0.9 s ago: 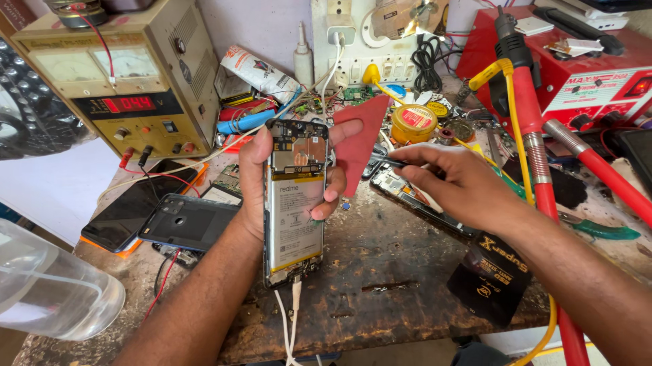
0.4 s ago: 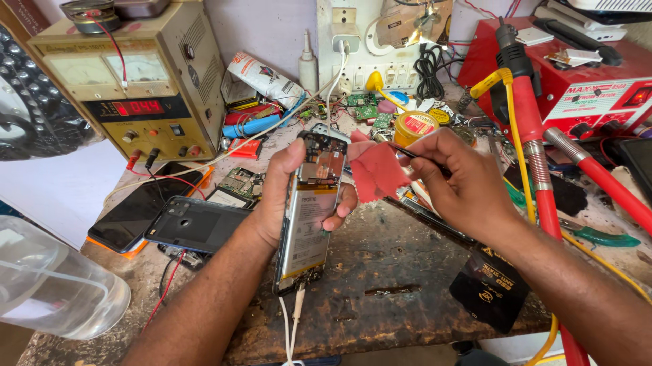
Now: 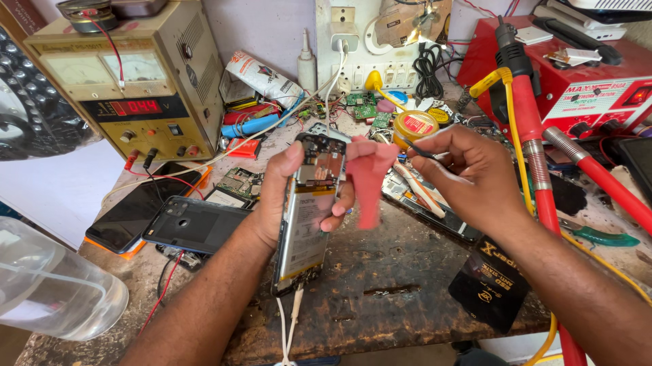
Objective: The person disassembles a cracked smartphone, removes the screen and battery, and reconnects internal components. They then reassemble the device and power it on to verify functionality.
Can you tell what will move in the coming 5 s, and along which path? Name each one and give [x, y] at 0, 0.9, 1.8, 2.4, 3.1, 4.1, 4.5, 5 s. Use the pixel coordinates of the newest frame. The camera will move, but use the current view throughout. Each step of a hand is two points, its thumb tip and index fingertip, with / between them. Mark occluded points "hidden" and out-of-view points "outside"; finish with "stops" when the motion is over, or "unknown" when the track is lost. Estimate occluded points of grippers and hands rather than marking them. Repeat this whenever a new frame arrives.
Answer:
opened smartphone with exposed battery: [308, 213] [308, 215] [317, 224] [318, 226] [317, 226] [309, 216] [314, 221] [352, 218]
red cleaning cloth: [370, 179] [378, 184] [392, 177] [387, 178] [383, 173] [385, 175] [363, 168] [373, 152]
thin dark tweezers: [424, 154] [409, 162] [407, 155] [411, 157] hidden hidden hidden hidden
left hand: [289, 144]/[367, 150] [297, 146]/[369, 154] [322, 162]/[379, 162] [319, 166]/[376, 162] [320, 166]/[378, 163] [290, 142]/[366, 165] [308, 151]/[352, 181] [399, 211]/[359, 167]
right hand: [418, 162]/[418, 148] [412, 169]/[411, 163] [401, 167]/[390, 141] [400, 156]/[394, 148] [394, 172]/[398, 137] [397, 166]/[393, 150] [373, 163]/[361, 151] [385, 175]/[387, 157]

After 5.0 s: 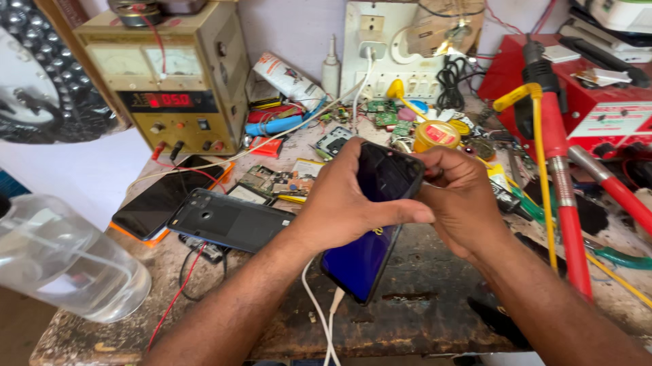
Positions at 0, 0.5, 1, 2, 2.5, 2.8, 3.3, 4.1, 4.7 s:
opened smartphone with exposed battery: [373, 222] [386, 223] [382, 223] [386, 226] [388, 224] [385, 224] [387, 225] [385, 220] [382, 216]
red cleaning cloth: [398, 158] [407, 144] [415, 133] [447, 207] [450, 209] hidden hidden hidden [426, 136]
left hand: [422, 217]/[381, 172] [439, 228]/[388, 172] [435, 223]/[389, 171] [442, 232]/[392, 175] [443, 237]/[388, 171] [439, 233]/[388, 174] [444, 238]/[390, 175] [439, 228]/[380, 166] [436, 224]/[365, 168]
right hand: [405, 182]/[409, 164] [414, 180]/[418, 158] [425, 171]/[419, 157] [436, 172]/[423, 158] [430, 180]/[424, 164] [431, 176]/[419, 162] [426, 185]/[423, 164] [426, 178]/[420, 156] [431, 169]/[430, 152]

